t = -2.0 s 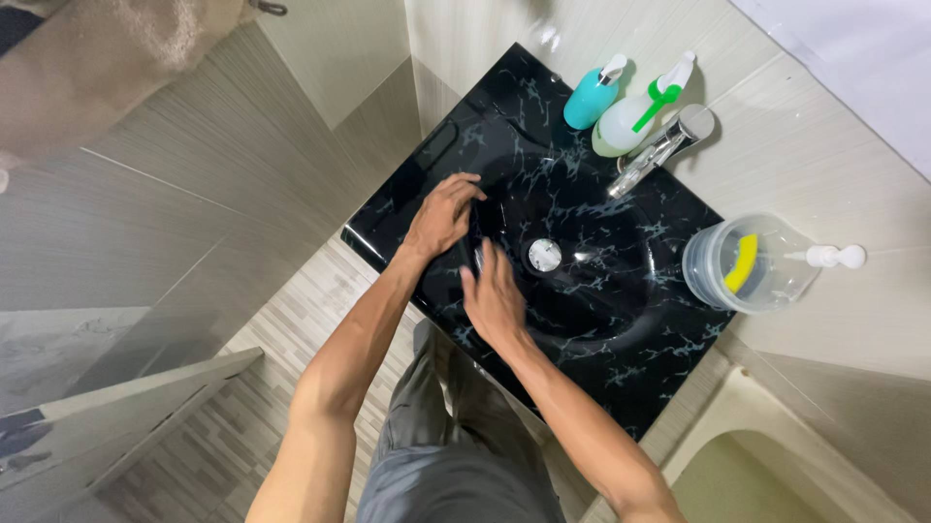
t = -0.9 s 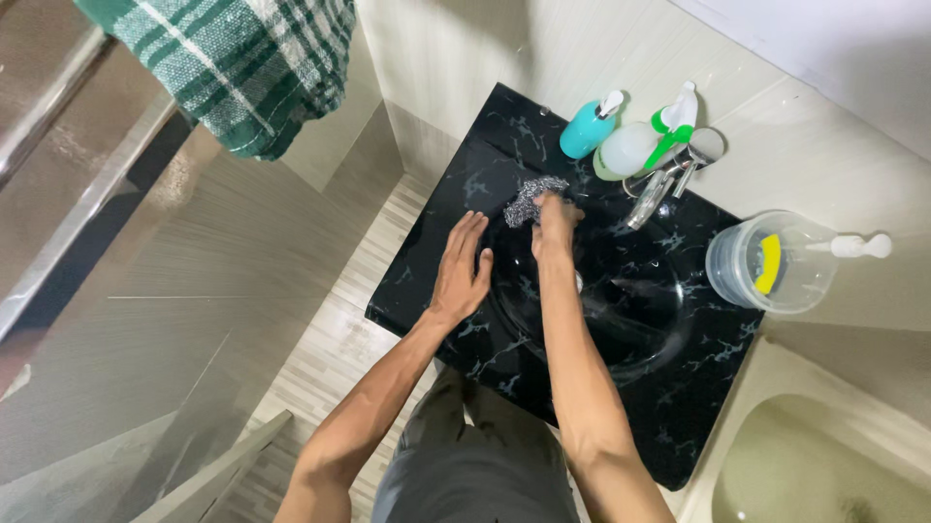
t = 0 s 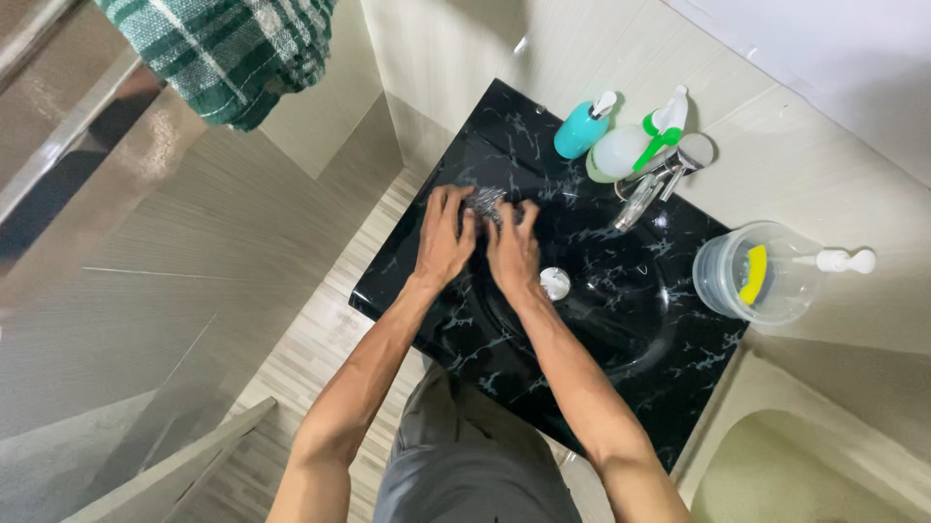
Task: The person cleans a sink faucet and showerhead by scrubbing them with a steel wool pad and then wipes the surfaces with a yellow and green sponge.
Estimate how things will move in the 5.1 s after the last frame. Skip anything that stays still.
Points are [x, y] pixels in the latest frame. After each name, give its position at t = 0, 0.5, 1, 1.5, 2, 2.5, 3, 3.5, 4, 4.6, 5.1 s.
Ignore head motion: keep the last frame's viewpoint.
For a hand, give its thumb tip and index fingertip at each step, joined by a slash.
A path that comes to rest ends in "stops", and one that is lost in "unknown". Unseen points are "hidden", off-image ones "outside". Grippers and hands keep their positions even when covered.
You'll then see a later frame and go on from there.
steel wool pad: [487, 205] [558, 192] [496, 234] [570, 210] [612, 225] [639, 234] [647, 240] [680, 263] [571, 342] [530, 210] [550, 213]
left hand: [468, 211]/[468, 188] [491, 197]/[485, 182] [498, 192]/[499, 183] [512, 208]/[505, 188] [513, 206]/[503, 190] [518, 205]/[511, 189] [551, 225]/[545, 209] [665, 278]/[676, 258] [568, 338]/[568, 332] [521, 209]/[519, 197] [527, 279]/[524, 274]
right hand: [487, 221]/[498, 203] [561, 199]/[572, 180] [480, 249]/[488, 217] [574, 228]/[590, 194] [610, 240]/[637, 215] [632, 251]/[659, 222] [637, 259]/[671, 231] [661, 288]/[693, 257] [575, 345]/[597, 357] [510, 248]/[533, 204] [529, 310]/[519, 294]

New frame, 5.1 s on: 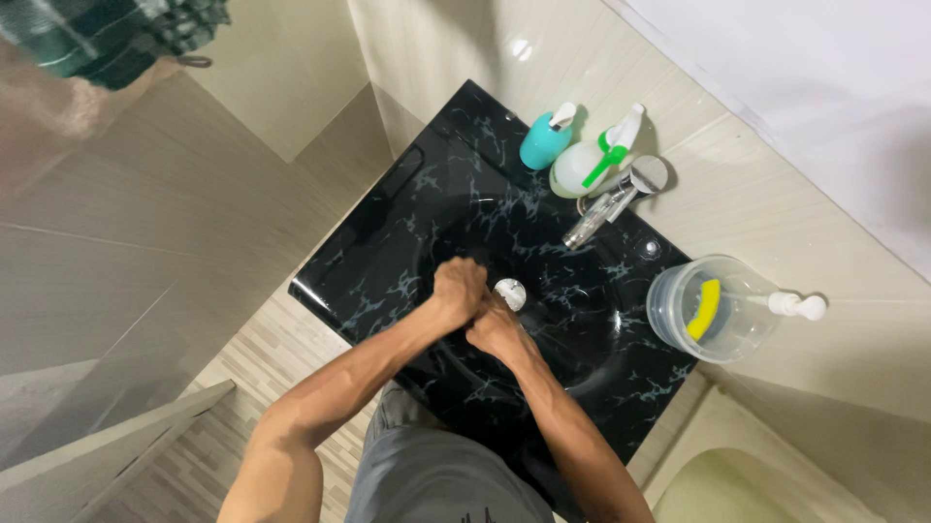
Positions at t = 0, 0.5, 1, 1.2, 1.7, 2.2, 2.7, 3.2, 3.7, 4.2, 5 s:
steel wool pad: [496, 227] [516, 233] [537, 238] [488, 222] [536, 345] [528, 248] [504, 232] [547, 314] [562, 283] [581, 243] [564, 241]
left hand: [475, 291]/[473, 286] [504, 254]/[508, 238] [524, 265]/[542, 237] [483, 250]/[488, 226] [518, 363]/[520, 345] [505, 261]/[510, 238] [484, 252]/[488, 225] [546, 318]/[551, 307] [489, 251]/[484, 235] [568, 259]/[581, 234] [521, 246]/[540, 209]
right hand: [473, 324]/[466, 305] [503, 261]/[514, 237] [520, 269]/[539, 240] [473, 251]/[487, 225] [532, 364]/[536, 337] [538, 281]/[530, 251] [507, 268]/[503, 236] [543, 335]/[551, 317] [479, 270]/[489, 245] [572, 264]/[596, 232] [567, 274]/[584, 231]

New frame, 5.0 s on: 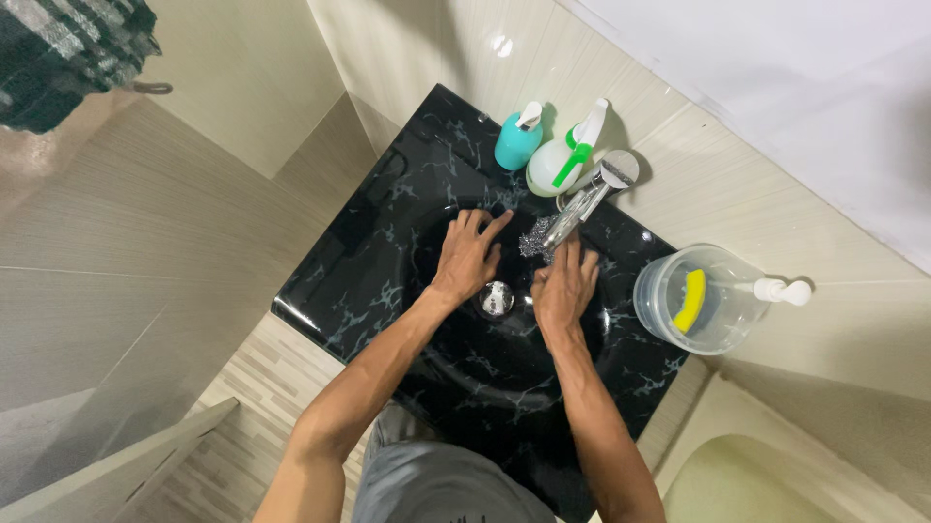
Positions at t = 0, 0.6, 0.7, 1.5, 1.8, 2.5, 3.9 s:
steel wool pad: [540, 238] [577, 246] [591, 237] [588, 227] [603, 224] [619, 202] [596, 229]
left hand: [496, 248]/[510, 209] [496, 237]/[503, 183] [494, 232]/[505, 173] [513, 232]/[509, 225] [513, 241]/[502, 238] [511, 244]/[506, 229] [511, 251]/[503, 237]
right hand: [547, 272]/[558, 227] [566, 275]/[592, 234] [569, 266]/[605, 229] [565, 236]/[599, 201] [597, 229]/[613, 206] [630, 196]/[619, 183] [592, 207]/[606, 203]

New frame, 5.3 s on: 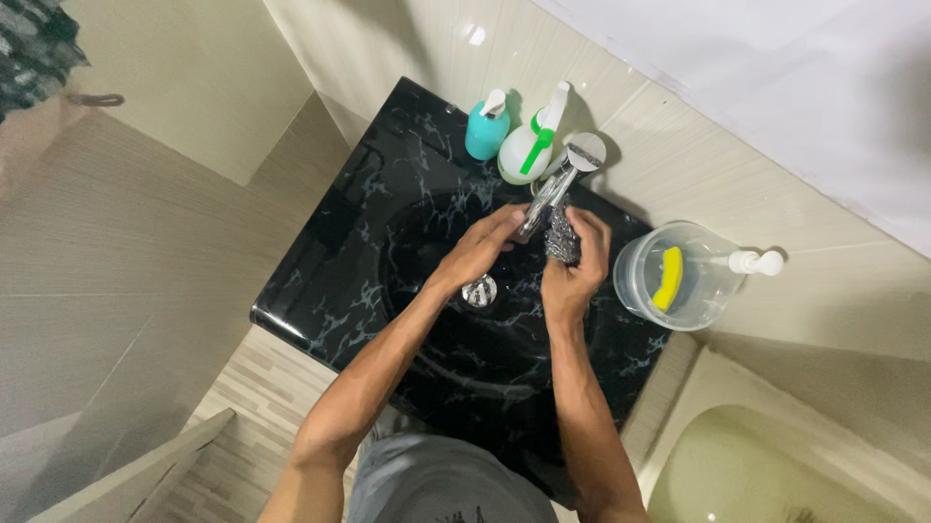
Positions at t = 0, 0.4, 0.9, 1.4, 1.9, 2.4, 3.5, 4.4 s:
steel wool pad: [561, 235] [517, 238] [521, 251] [599, 216] [591, 184] [606, 159] [585, 203] [582, 166]
left hand: [517, 215]/[532, 207] [498, 205]/[514, 196] [507, 214]/[517, 201] [537, 220]/[536, 193] [562, 208]/[555, 178] [563, 207]/[559, 181] [565, 207]/[558, 170] [558, 199]/[550, 157]
right hand: [557, 236]/[569, 212] [529, 250]/[512, 216] [526, 253]/[514, 236] [608, 207]/[622, 191] [596, 183]/[584, 165] [620, 174]/[610, 139] [572, 213]/[590, 188] [599, 168]/[582, 146]

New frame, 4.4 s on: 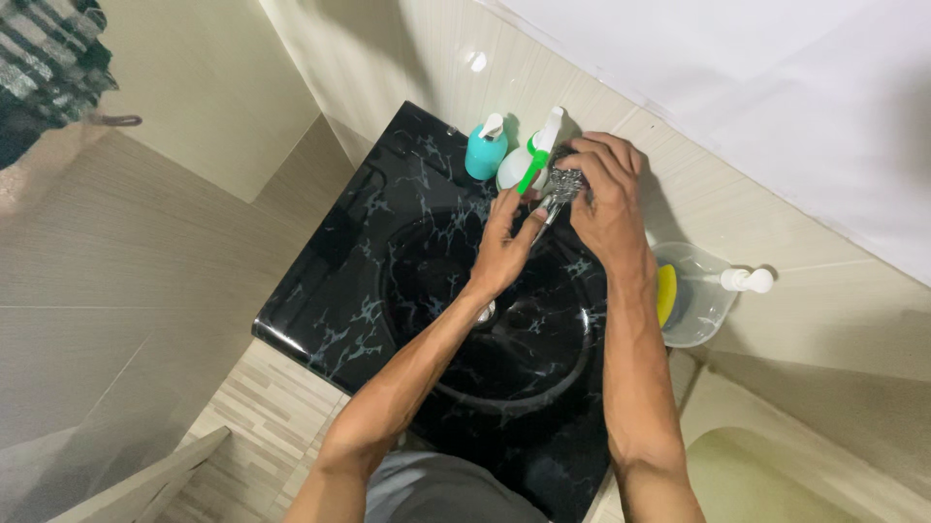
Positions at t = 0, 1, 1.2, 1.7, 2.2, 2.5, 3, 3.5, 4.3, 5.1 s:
steel wool pad: [566, 183] [568, 177] [577, 184] [581, 172] [584, 167] [562, 195] [501, 244] [531, 241] [550, 204] [545, 248]
left hand: [544, 215]/[536, 174] [538, 201]/[537, 185] [550, 207]/[545, 182] [540, 197]/[539, 174] [552, 196]/[550, 179] [544, 220]/[534, 214] [484, 231]/[495, 220] [510, 227]/[509, 229] [537, 213]/[536, 203] [515, 243]/[519, 246]
right hand: [582, 185]/[565, 164] [561, 198]/[577, 148] [574, 198]/[593, 156] [574, 190]/[593, 141] [577, 181]/[599, 137] [553, 211]/[574, 163] [495, 270]/[501, 230] [536, 260]/[543, 229] [558, 234]/[570, 211] [531, 230]/[528, 224]

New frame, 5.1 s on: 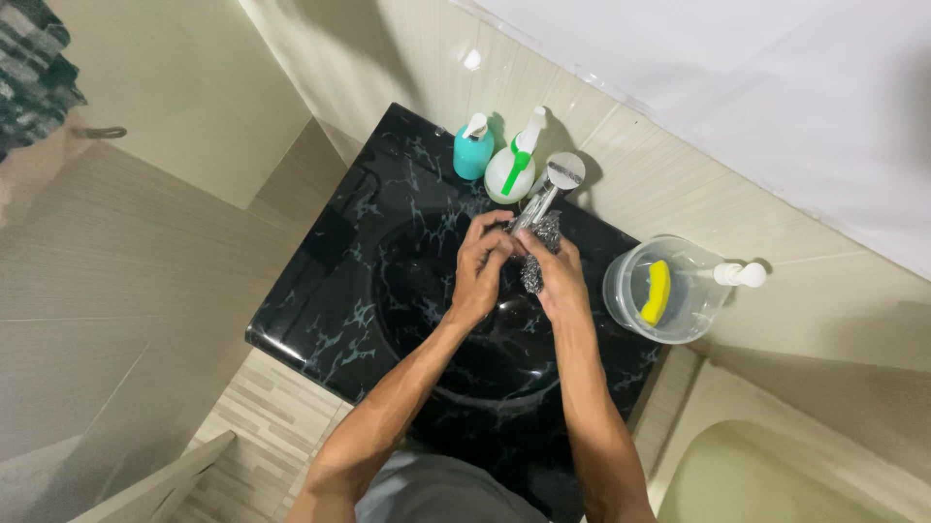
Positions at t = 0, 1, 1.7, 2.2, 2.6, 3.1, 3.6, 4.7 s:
steel wool pad: [540, 250] [580, 218] [586, 212] [548, 181] [546, 190] [556, 230] [545, 239] [565, 247]
left hand: [508, 246]/[512, 249] [532, 229]/[526, 216] [532, 230]/[524, 219] [535, 233]/[523, 220] [533, 234]/[521, 220] [536, 239]/[528, 225] [514, 232]/[517, 224] [541, 241]/[520, 232]
right hand: [525, 233]/[522, 226] [564, 221]/[589, 199] [571, 214]/[581, 195] [556, 199]/[548, 155] [557, 202]/[547, 166] [562, 243]/[556, 222] [539, 231]/[543, 225] [561, 227]/[561, 220]

